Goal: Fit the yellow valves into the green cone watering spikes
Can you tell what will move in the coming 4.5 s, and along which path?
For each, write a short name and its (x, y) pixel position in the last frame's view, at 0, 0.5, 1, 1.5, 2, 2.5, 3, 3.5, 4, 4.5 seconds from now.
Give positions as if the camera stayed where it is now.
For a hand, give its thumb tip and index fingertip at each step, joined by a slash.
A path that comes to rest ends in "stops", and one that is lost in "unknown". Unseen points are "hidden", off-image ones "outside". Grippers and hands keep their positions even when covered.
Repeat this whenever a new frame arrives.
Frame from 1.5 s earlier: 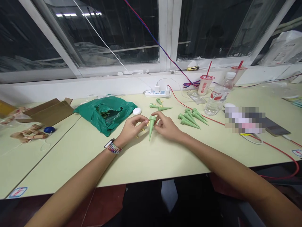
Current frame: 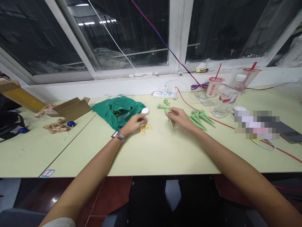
green cone watering spike: (170, 120) (198, 113) hidden hidden hidden hidden hidden hidden hidden hidden
green cone watering spike: (170, 109) (170, 109) (170, 109) (167, 111) (168, 112) (163, 111) (157, 120) (156, 123) (157, 120) (165, 111)
left hand: (145, 121)/(146, 124) (151, 123)/(153, 125) (152, 121)/(155, 124) (151, 120)/(155, 123) (151, 119)/(154, 123) (151, 119)/(154, 122) (154, 119)/(157, 118) (157, 120)/(157, 119) (156, 119)/(155, 121) (152, 115)/(153, 120)
right hand: (165, 114)/(166, 114) (197, 115)/(199, 111) (180, 112)/(178, 108) (171, 114)/(168, 110) (171, 115)/(169, 111) (164, 114)/(162, 109) (158, 121)/(158, 118) (155, 120)/(158, 115) (156, 118)/(158, 117) (164, 111)/(165, 109)

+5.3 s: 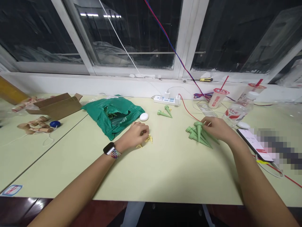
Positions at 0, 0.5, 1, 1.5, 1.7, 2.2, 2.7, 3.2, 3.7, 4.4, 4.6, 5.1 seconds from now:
green cone watering spike: (199, 131) (202, 135) (206, 137) (210, 142) (208, 140) hidden hidden hidden hidden hidden hidden hidden
green cone watering spike: (163, 113) (163, 113) (163, 113) (163, 113) (163, 113) (162, 114) (160, 116) (165, 139) (165, 140) (166, 134) (181, 129) (181, 128)
small yellow valve: hidden hidden hidden hidden hidden hidden hidden (159, 135) (159, 135) (159, 138) (154, 128) hidden
left hand: (148, 133)/(146, 137) (150, 134)/(151, 135) (151, 134)/(151, 136) (151, 134)/(152, 135) (152, 134)/(152, 136) (153, 138)/(155, 140) (152, 136)/(154, 136) (163, 137)/(161, 139) (162, 137)/(161, 137) (162, 134)/(161, 138) (154, 132)/(155, 130) (147, 132)/(148, 134)
right hand: (204, 126)/(200, 124) (198, 135)/(201, 129) (206, 130)/(208, 126) (210, 147)/(211, 133) (212, 144)/(208, 133) (166, 118)/(164, 110) (163, 119)/(163, 119) (164, 138)/(163, 123) (163, 138)/(161, 129) (167, 140)/(159, 132) (179, 129)/(177, 119) (180, 129)/(181, 117)

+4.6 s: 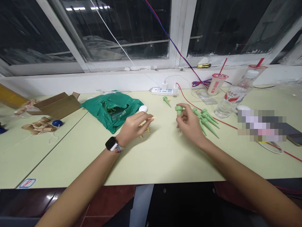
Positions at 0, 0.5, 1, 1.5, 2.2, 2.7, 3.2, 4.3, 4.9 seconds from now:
green cone watering spike: (179, 116) (179, 115) (212, 112) (208, 117) hidden hidden hidden hidden hidden
green cone watering spike: (167, 101) (167, 101) (167, 101) (167, 101) (166, 101) (164, 122) (165, 124) (191, 101) (205, 114)
small yellow valve: hidden hidden hidden hidden hidden (158, 121) (159, 122) (150, 114) hidden
left hand: (153, 121)/(154, 120) (147, 123)/(148, 125) (149, 123)/(150, 126) (151, 125)/(152, 128) (150, 121)/(152, 125) (158, 122)/(161, 121) (159, 123)/(160, 123) (151, 114)/(152, 116) (151, 123)/(151, 126)
right hand: (177, 116)/(175, 107) (178, 116)/(179, 105) (210, 113)/(212, 111) (208, 117)/(210, 113) (167, 104)/(168, 102) (161, 121)/(160, 114) (160, 120)/(159, 115) (188, 99)/(186, 93) (199, 116)/(200, 109)

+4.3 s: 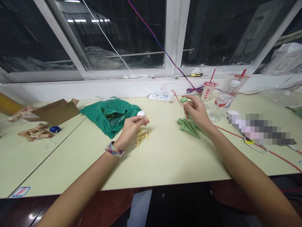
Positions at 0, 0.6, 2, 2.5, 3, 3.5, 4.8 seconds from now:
green cone watering spike: (185, 105) (199, 118) hidden hidden hidden hidden hidden
small yellow valve: hidden hidden hidden (162, 134) (163, 132) (164, 128) (166, 130)
left hand: (149, 118)/(150, 120) (149, 127)/(149, 130) (140, 117)/(142, 121) (152, 130)/(155, 127) (150, 130)/(153, 129) (167, 128)/(165, 129) (166, 125)/(165, 133)
right hand: (182, 104)/(181, 99) (194, 120)/(195, 113) (156, 140)/(150, 133) (164, 135)/(158, 133) (161, 134)/(162, 133) (164, 124)/(165, 125) (166, 125)/(168, 134)

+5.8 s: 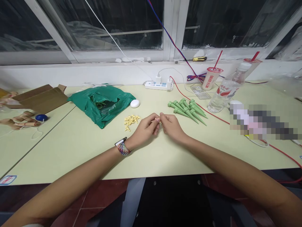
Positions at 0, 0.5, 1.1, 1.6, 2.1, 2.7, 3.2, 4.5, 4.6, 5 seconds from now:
small yellow valve: (159, 120) (158, 122) (156, 120) (157, 121) (153, 123) (156, 118) (152, 125) (150, 120) (154, 119) (161, 124)
left hand: (161, 119)/(159, 127) (161, 117)/(156, 126) (157, 121)/(156, 128) (157, 124)/(157, 122) (156, 118)/(152, 127) (158, 120)/(155, 116) (157, 121)/(153, 131) (153, 116)/(148, 121) (153, 116)/(150, 120) (157, 127)/(158, 128)
right hand: (158, 112)/(163, 125) (158, 112)/(158, 126) (157, 115)/(163, 125) (156, 113)/(163, 123) (156, 119)/(159, 127) (160, 115)/(165, 123) (155, 125)/(156, 129) (158, 124)/(156, 123) (159, 121)/(157, 120) (164, 124)/(163, 123)

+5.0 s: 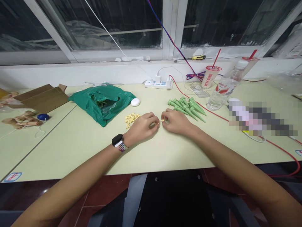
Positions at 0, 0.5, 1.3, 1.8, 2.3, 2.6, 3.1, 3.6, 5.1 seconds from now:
small yellow valve: hidden hidden (142, 114) (154, 115) (156, 114) (154, 114) (155, 118) (155, 118) (157, 122)
left hand: (157, 124)/(159, 125) (159, 126)/(159, 127) (139, 114)/(140, 115) (155, 116)/(154, 115) (158, 117)/(157, 112) (157, 117)/(154, 114) (158, 119)/(157, 119) (158, 119)/(156, 118) (158, 120)/(156, 121)
right hand: (165, 121)/(164, 121) (165, 123)/(163, 119) (166, 117)/(162, 108) (158, 118)/(155, 116) (157, 116)/(157, 113) (155, 116)/(156, 115) (157, 120)/(158, 123) (158, 115)/(163, 122) (158, 118)/(161, 123)

